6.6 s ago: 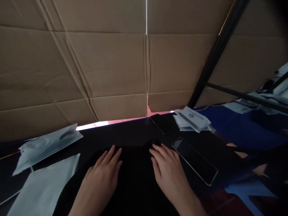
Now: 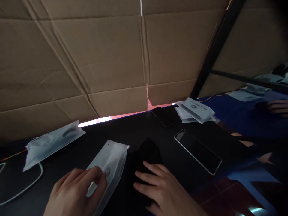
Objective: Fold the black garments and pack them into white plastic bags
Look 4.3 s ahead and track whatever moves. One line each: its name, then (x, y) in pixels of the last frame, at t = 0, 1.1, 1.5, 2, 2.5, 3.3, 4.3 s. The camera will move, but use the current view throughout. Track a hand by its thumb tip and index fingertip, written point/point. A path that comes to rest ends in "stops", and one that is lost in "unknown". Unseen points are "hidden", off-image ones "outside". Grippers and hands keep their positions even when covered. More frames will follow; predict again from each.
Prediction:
white plastic zip bag: (104, 175) (113, 180) (121, 183) (118, 184) (125, 183) (124, 181) (128, 189)
left hand: (105, 177)/(101, 184) (127, 186)/(128, 187) (130, 194)/(131, 165) (125, 198)/(129, 168) (138, 185)/(136, 158) (132, 192)/(134, 165) (137, 152)/(141, 157)
right hand: (143, 205)/(134, 187) outside/(114, 206) (130, 206)/(125, 196) (119, 205)/(108, 197) (124, 209)/(115, 202) (138, 211)/(135, 215) (144, 158)/(143, 166)

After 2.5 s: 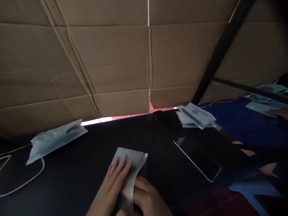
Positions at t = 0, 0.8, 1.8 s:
white plastic zip bag: (122, 183) (121, 182) (126, 189)
left hand: (135, 186)/(135, 159) (129, 193)/(132, 166) (136, 153)/(139, 159)
right hand: (120, 210)/(112, 202) (134, 214)/outside (143, 160)/(141, 167)

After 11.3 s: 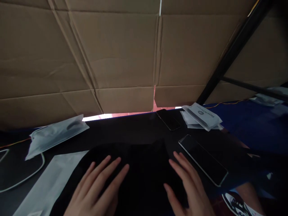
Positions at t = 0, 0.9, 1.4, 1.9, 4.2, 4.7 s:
black garment: (130, 180) (131, 184) (126, 186) (134, 186) (136, 180) (147, 172)
right hand: (172, 180)/(166, 163) (174, 156)/(166, 158) (176, 188)/(167, 180) (171, 181)/(165, 171) (148, 192)/(138, 190) (123, 188)/(118, 190)

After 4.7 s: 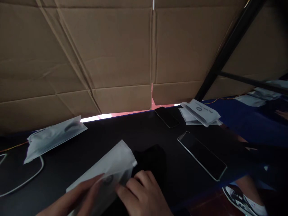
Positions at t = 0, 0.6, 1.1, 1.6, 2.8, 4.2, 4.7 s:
black garment: (146, 171) (144, 178) (141, 178) (142, 174) (143, 179) hidden hidden
white plastic zip bag: hidden (99, 170) (110, 171) (116, 174) (114, 181) (117, 180) (123, 181)
right hand: (123, 187)/(118, 189) (139, 213)/(133, 191) (135, 191)/(126, 175) (112, 199)/(112, 184) (136, 213)/(126, 200) (127, 201)/(124, 187) unknown

